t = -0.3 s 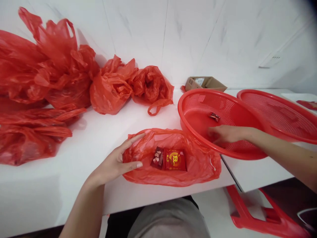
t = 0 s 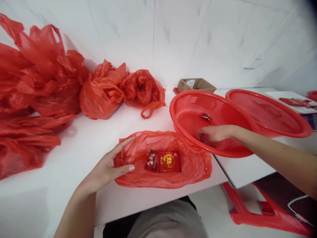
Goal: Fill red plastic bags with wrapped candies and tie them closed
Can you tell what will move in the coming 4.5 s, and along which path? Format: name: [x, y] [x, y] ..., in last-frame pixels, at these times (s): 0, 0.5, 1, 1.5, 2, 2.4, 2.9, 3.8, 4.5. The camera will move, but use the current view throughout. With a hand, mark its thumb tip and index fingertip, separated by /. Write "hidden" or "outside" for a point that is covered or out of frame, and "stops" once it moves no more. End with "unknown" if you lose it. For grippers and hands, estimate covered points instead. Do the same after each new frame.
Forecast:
red plastic bag: [163, 161] [162, 163] [162, 162] [163, 163] [162, 162] [162, 163] [155, 169] [161, 169] [160, 170]
red plastic colander basket: [214, 123] [214, 123] [214, 123] [214, 123] [214, 123] [214, 123] [217, 133] [219, 126] [219, 126]
small red and white candy: hidden [208, 140] [205, 126] [151, 161] stops
small dark wrapped candy: [207, 117] [207, 117] [207, 117] [207, 117] [196, 115] [153, 156] stops
small pink wrapped candy: hidden hidden hidden hidden hidden hidden [199, 150] hidden [140, 172]
left hand: [135, 165]/[133, 136] [134, 164]/[134, 137] [135, 163]/[134, 137] [134, 168]/[135, 138] [134, 165]/[135, 137] [134, 165]/[135, 136] [132, 165]/[131, 136] [134, 164]/[133, 135] [119, 171]/[111, 154]
right hand: [206, 146]/[203, 141] [212, 152]/[216, 148] [208, 125]/[201, 120] [191, 113]/[190, 109] [194, 113]/[190, 110] [179, 126]/[165, 112] [198, 180]/[194, 156] unknown

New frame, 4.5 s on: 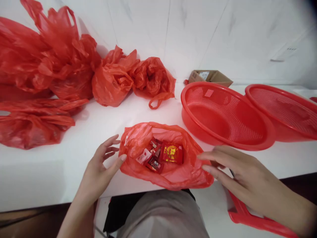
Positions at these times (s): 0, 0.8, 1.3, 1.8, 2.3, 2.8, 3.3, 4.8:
red plastic bag: [164, 156] [165, 129] [158, 116] [120, 156] [118, 158] [106, 138] [104, 144] [135, 121]
right hand: [209, 167]/[198, 159] [255, 47]/[274, 23] outside outside [117, 82]/[103, 60] [130, 62]/[129, 67] [120, 94]/[114, 99] [142, 111]/[144, 112]

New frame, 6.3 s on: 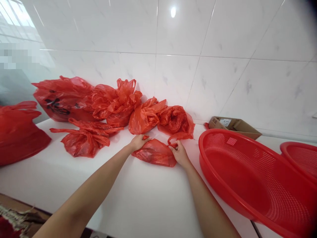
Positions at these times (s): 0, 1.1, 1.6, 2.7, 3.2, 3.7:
left hand: [151, 140]/[149, 139] [148, 143]/[147, 140] [147, 146]/[147, 143] [149, 147]/[150, 144] [147, 143]/[145, 141] [139, 136]/[140, 133]
right hand: [169, 146]/[173, 147] [176, 150]/[174, 146] [176, 150]/[174, 147] [159, 150]/[158, 149] [177, 140]/[178, 151] [179, 139]/[180, 150]

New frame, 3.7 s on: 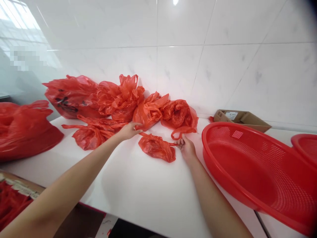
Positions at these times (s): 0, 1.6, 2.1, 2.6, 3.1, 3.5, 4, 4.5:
red plastic bag: [157, 148] [93, 153] stops
red plastic bag: hidden hidden hidden hidden hidden [181, 121] [179, 120] [165, 152]
red plastic colander basket: [258, 175] [258, 175] [258, 175] outside outside stops
red plastic colander basket: [306, 149] [306, 149] outside outside [246, 165] [282, 181] [294, 198] [294, 198]
left hand: [143, 131]/[144, 128] [153, 159]/[161, 154] [203, 157]/[197, 145] [251, 166]/[244, 156] [173, 142]/[174, 140] [175, 136]/[172, 131] [173, 118]/[172, 120] [160, 155]/[160, 145]
right hand: [182, 133]/[184, 143] outside outside outside [283, 213]/[254, 196] [245, 198]/[229, 178] [182, 167]/[185, 148] [179, 152]/[175, 157]

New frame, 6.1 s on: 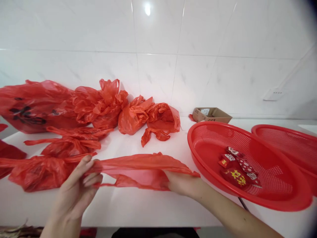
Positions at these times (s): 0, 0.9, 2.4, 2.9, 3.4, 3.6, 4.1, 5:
red plastic bag: [144, 172] [149, 179] [156, 175] [158, 170] [158, 171] [158, 170] [156, 170] [150, 168]
red candy packets with white characters: [231, 154] [231, 154] hidden [157, 167] stops
small red and gold candy: [223, 162] [223, 162] [223, 162] [223, 162] [226, 168] [227, 153] [199, 155] [155, 157]
red packet with yellow characters: [237, 177] [237, 177] [237, 177] [237, 177] [240, 176] [234, 157] [169, 165] [170, 163]
left hand: [98, 165]/[93, 160] [128, 182]/[124, 169] [129, 165]/[131, 167] [123, 164]/[125, 164] [124, 163]/[126, 162] [123, 163]/[125, 162] [124, 159]/[130, 157] [122, 158]/[127, 159]
right hand: [163, 180]/[158, 164] [177, 176]/[174, 173] unknown

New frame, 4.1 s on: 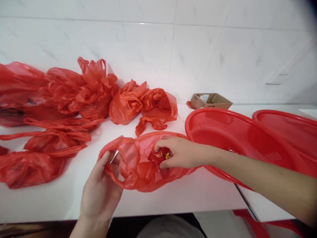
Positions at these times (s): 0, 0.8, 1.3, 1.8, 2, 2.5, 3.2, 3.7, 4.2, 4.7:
red plastic bag: [149, 164] [143, 161] [145, 159] [146, 160] [143, 161] [144, 161] [144, 164] [141, 164] [144, 163] [136, 158]
small red and gold candy: [197, 144] [149, 148] [149, 148] [149, 148] [149, 148] [149, 148] [149, 148] hidden hidden hidden
red polka-dot candy packet: hidden hidden hidden [226, 138] [185, 153] [138, 157] [138, 157] [138, 157] [138, 157] hidden
long red packet with white emblem: [239, 165] [239, 165] [239, 165] [239, 165] [239, 165] [239, 165] [179, 152] [144, 157] [144, 157] hidden
left hand: [111, 152]/[119, 150] [109, 152]/[114, 152] [116, 158]/[117, 154] [118, 159]/[117, 154] [119, 160]/[116, 162] [113, 162]/[115, 150] [115, 166]/[115, 155] [111, 170]/[112, 159] [94, 174]/[91, 175] [50, 85]/[75, 92]
right hand: [163, 168]/[160, 158] [162, 144]/[159, 143] unknown

